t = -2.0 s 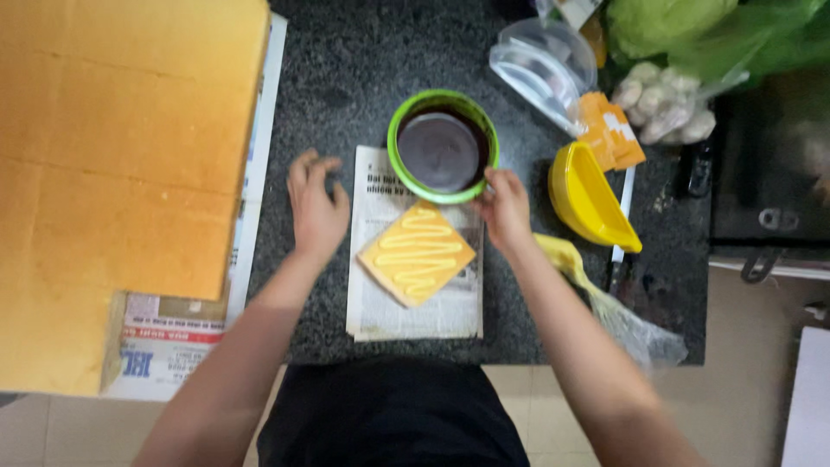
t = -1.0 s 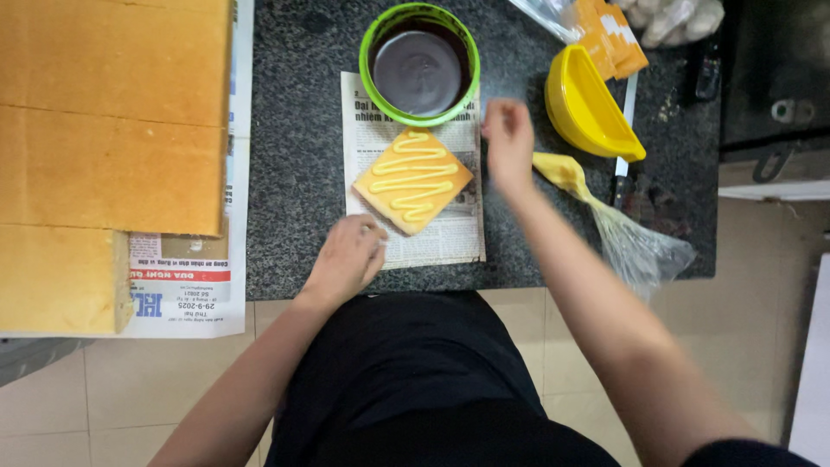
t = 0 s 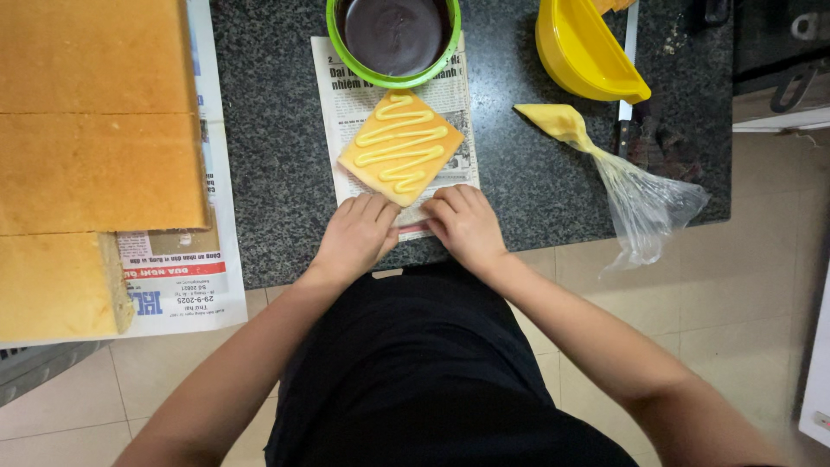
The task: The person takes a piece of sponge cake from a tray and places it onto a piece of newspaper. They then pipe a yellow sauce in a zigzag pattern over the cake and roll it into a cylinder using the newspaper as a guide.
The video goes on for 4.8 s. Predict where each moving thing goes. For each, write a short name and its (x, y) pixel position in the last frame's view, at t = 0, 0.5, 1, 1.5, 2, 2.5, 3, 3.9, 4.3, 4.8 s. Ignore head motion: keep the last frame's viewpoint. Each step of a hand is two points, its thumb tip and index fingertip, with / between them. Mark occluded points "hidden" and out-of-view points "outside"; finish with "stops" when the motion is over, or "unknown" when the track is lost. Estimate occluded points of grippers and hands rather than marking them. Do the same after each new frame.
sponge cake square with yellow zigzag: (401, 148) (401, 147) (400, 142) (400, 135) (402, 127) (401, 119) stops
newspaper sheet with black headline and green patch: (397, 140) (396, 136) (397, 126) (395, 117) (393, 112) stops
left hand: (390, 232)/(394, 207) (392, 216)/(396, 202) (391, 195)/(396, 183) (393, 174)/(394, 165) (389, 157)/(393, 147) (386, 141)/(390, 131) (388, 148)/(389, 141) (382, 144)/(378, 146) (385, 155)/(383, 159) (386, 163)/(393, 139)
right hand: (432, 222)/(428, 206) (430, 208)/(427, 199) (432, 189)/(427, 177) (426, 172)/(429, 162) (424, 155)/(429, 148) (420, 137)/(430, 128) (418, 147)/(434, 135) (428, 139)/(432, 137) (426, 148)/(429, 150) (417, 171)/(410, 134)

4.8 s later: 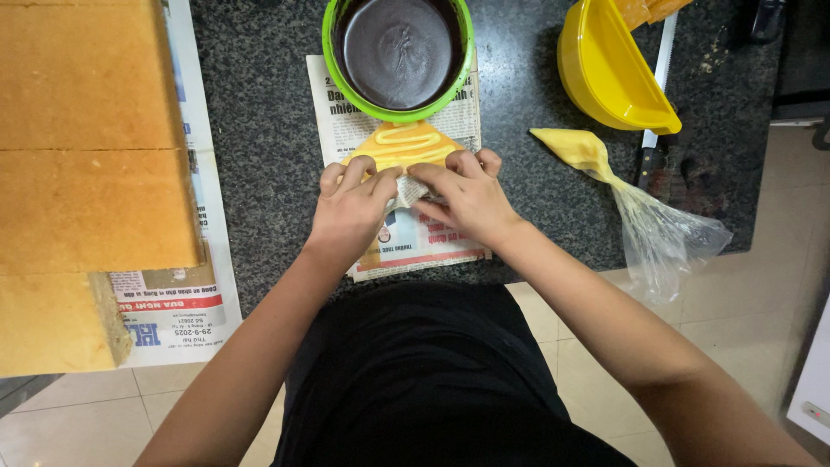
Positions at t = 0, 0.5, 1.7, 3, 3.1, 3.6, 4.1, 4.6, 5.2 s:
green bowl of chocolate: (398, 49) (398, 49) (395, 6) outside stops
sponge cake square with yellow zigzag: (405, 149) (407, 139) (410, 123) (403, 103) (402, 100) hidden hidden hidden hidden
newspaper sheet with black headline and green patch: (396, 136) (395, 134) (406, 136) (401, 128) (401, 128) (401, 127) (402, 117) (396, 107) (399, 103)
left hand: (388, 201)/(395, 177) (387, 185)/(389, 161) (385, 171)/(392, 144) (387, 121)/(381, 107) (386, 116)/(380, 102) (385, 105)/(379, 95) (379, 91)/(369, 69) (434, 157)/(415, 92) (418, 150)/(411, 79)
right hand: (420, 207)/(414, 173) (420, 186)/(411, 166) (451, 51)/(465, 55) (419, 117)/(428, 112) (417, 111)/(426, 107) (417, 101)/(427, 92) (413, 91)/(426, 81) (415, 85)/(431, 71) (441, 134)/(427, 87)

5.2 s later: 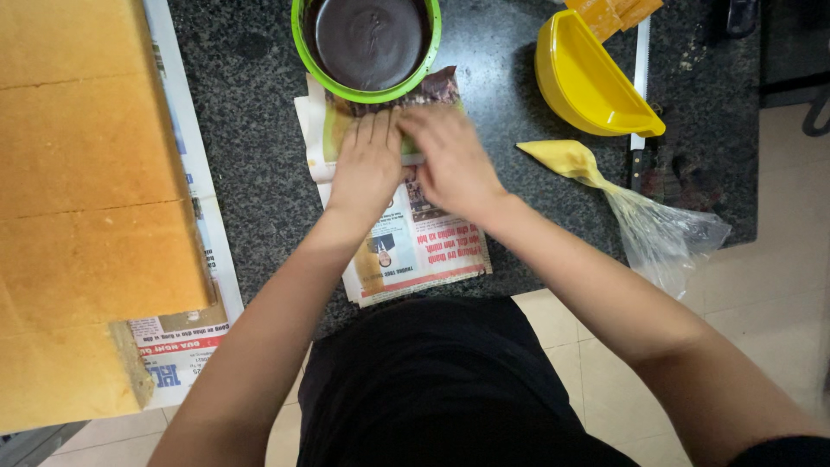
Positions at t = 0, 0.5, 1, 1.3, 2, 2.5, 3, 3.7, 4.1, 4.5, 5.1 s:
green bowl of chocolate: (366, 32) (366, 32) (366, 32) (359, 18) outside stops
newspaper sheet with black headline and green patch: (384, 132) (389, 129) (390, 132) (383, 128) (386, 130) (385, 135) (383, 140) (384, 153) (385, 158) (383, 155) (376, 130)
left hand: (408, 173)/(394, 108) (390, 175)/(385, 109) (391, 179)/(381, 108) (389, 166)/(383, 105) (388, 176)/(378, 100) (390, 186)/(372, 112) (386, 186)/(370, 134) (387, 205)/(365, 138) (389, 200)/(373, 154) (393, 201)/(364, 150) (383, 148)/(347, 101)
right hand: (427, 158)/(408, 116) (410, 162)/(395, 104) (410, 167)/(410, 96) (401, 123)/(403, 80) (409, 173)/(394, 103) (409, 173)/(388, 115) (411, 175)/(390, 127) (416, 186)/(390, 136) (413, 190)/(390, 146) (412, 188)/(401, 140) (401, 149)/(396, 99)

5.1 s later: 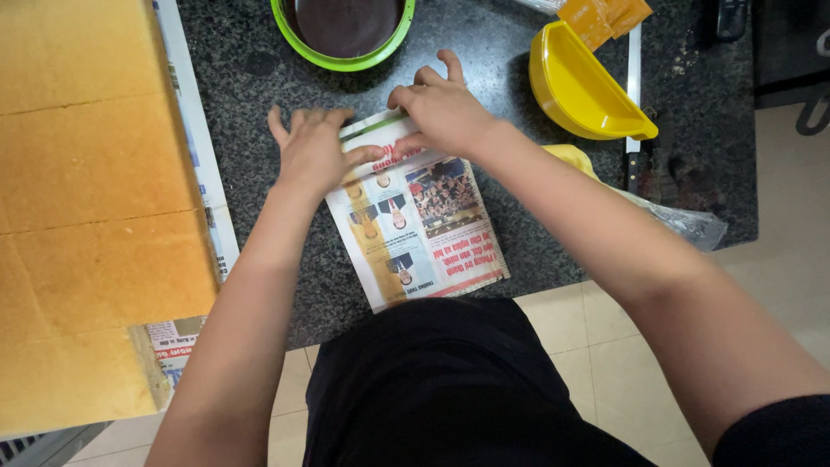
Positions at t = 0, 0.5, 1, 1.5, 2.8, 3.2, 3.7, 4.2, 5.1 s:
newspaper sheet with black headline and green patch: (377, 140) (382, 134) (380, 127) (374, 118) (396, 129) (369, 80) (322, 3) (332, 11) (336, 15)
left hand: (384, 158)/(350, 114) (372, 129)/(350, 106) (381, 149)/(378, 115) (370, 144)/(373, 100) (393, 165)/(392, 106) (366, 103)/(377, 58) (325, 20)/outside (333, 26)/outside (343, 46)/outside
right hand: (402, 158)/(396, 111) (416, 143)/(419, 115) (405, 157)/(405, 145) (408, 127)/(393, 133) (411, 146)/(404, 129) (413, 147)/(405, 134) (419, 146)/(411, 135) (416, 143)/(408, 134) (447, 143)/(445, 127)

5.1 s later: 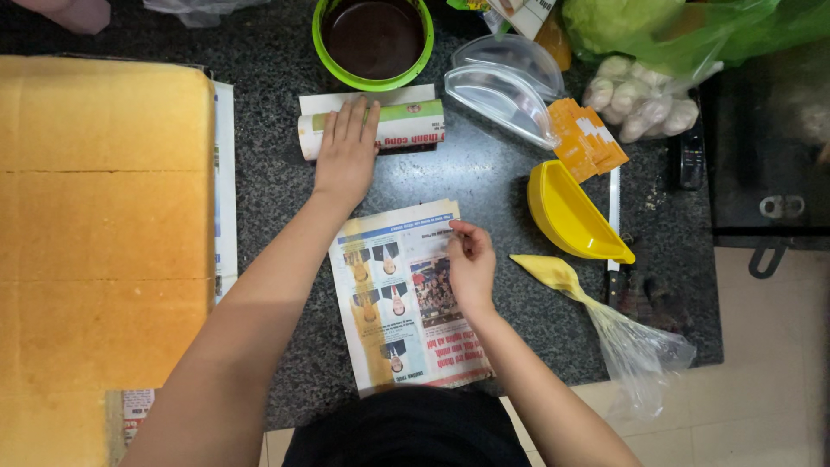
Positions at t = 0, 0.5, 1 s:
left hand: (372, 148)/(373, 102) (364, 157)/(389, 109) (350, 312)/(323, 277)
right hand: (452, 241)/(452, 226) (455, 249)/(454, 234) (454, 293)/(461, 267)

